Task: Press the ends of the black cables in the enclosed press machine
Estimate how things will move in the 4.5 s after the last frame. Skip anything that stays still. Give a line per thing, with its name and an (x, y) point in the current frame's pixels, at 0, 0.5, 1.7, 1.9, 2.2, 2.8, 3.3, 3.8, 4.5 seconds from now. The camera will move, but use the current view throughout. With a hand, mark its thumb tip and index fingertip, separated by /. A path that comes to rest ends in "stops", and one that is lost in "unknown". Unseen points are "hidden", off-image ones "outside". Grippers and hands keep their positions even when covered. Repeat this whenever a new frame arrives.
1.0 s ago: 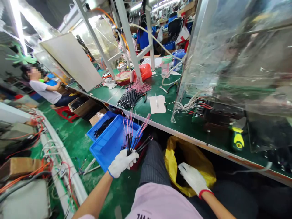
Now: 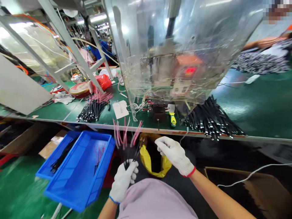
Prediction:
bundle of black cables with pink wires: (128, 152) (129, 150) (134, 149) (135, 149) (136, 150) (136, 151) (140, 154) (141, 156) (142, 156)
left hand: (135, 162)/(136, 165) (134, 155)/(135, 155) (136, 156)/(136, 153) unknown
right hand: (157, 141)/(155, 144) (143, 147)/(141, 147) (139, 143)/(142, 138) (143, 140)/(147, 131) (140, 142)/(142, 133) (142, 141)/(142, 145) (148, 133)/(151, 137) (152, 129)/(150, 133) (151, 142)/(152, 147)

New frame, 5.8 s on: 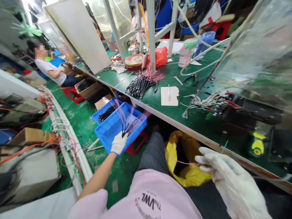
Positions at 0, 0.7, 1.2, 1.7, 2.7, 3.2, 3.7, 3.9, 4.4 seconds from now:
bundle of black cables with pink wires: (126, 128) (127, 135) stops
pair of black cables with pink wires: (197, 164) (199, 165) (198, 159) (194, 161) (181, 176) (183, 162) (193, 169) (190, 170) (189, 169)
left hand: (128, 134)/(129, 135) (198, 185)/(204, 168) (208, 166)/(204, 167) (202, 165)/(196, 167) (197, 166)/(194, 170) (194, 164)/(191, 167) (199, 176)/(193, 176) (195, 175)/(190, 179) (195, 174)/(191, 178)
right hand: (211, 156)/(206, 154) (209, 152)/(200, 149) (225, 159)/(212, 155) (207, 159)/(199, 161) (211, 158)/(200, 155) (212, 171)/(205, 171) (208, 168)/(209, 174) (221, 165)/(222, 172) (226, 167)/(220, 169)

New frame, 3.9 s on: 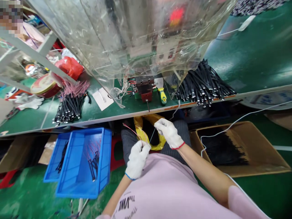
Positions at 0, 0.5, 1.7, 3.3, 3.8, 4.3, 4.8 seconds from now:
pair of black cables with pink wires: (144, 145) (143, 145) (143, 147) (145, 156) (157, 148) (142, 149) (125, 146)
left hand: (148, 145)/(148, 150) (148, 144)/(148, 149) (147, 146)/(146, 149) (149, 142)/(152, 148) (152, 156)/(154, 162) (142, 145)/(142, 140) (130, 145)/(133, 148)
right hand: (155, 124)/(158, 127) (155, 123)/(156, 126) (158, 114)/(159, 119) (150, 143)/(143, 142) (180, 107)/(175, 108) (202, 60)/(202, 61) (201, 47)/(202, 51)

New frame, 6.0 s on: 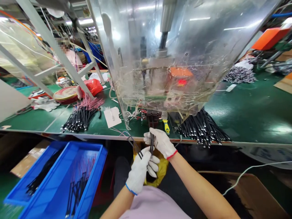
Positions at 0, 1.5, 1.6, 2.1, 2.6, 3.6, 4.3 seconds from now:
pair of black cables with pink wires: (139, 154) (142, 140) (142, 141) (143, 142) (145, 144) (130, 171) (138, 161)
pair of black cables: (152, 144) (151, 133) (151, 132) (152, 134) (154, 134) (138, 168) (146, 160)
pair of black cables: hidden hidden hidden (199, 108) (231, 86) (153, 147) (153, 140)
left hand: (151, 151)/(153, 149) (156, 143)/(156, 142) (157, 143)/(155, 142) (157, 143)/(155, 149) (158, 143)/(158, 149) (142, 173)/(143, 180) (145, 153)/(148, 154)
right hand: (149, 129)/(149, 135) (167, 142)/(166, 143) (186, 138)/(184, 139) (199, 107)/(202, 108) (229, 83)/(225, 83) (150, 146)/(149, 144) (150, 126)/(150, 133)

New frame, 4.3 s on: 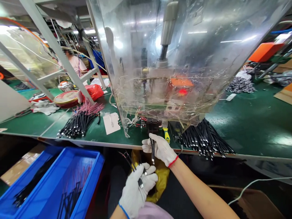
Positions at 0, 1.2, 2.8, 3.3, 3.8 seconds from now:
pair of black cables with pink wires: (136, 173) (131, 185) (138, 184) (134, 167) (130, 148)
pair of black cables: (144, 171) (146, 182) (145, 184) (142, 173) (137, 159)
left hand: (143, 164)/(147, 165) (141, 195)/(142, 206) (143, 193)/(141, 205) unknown
right hand: (149, 134)/(149, 142) (148, 166)/(146, 169) (145, 164)/(144, 167) unknown

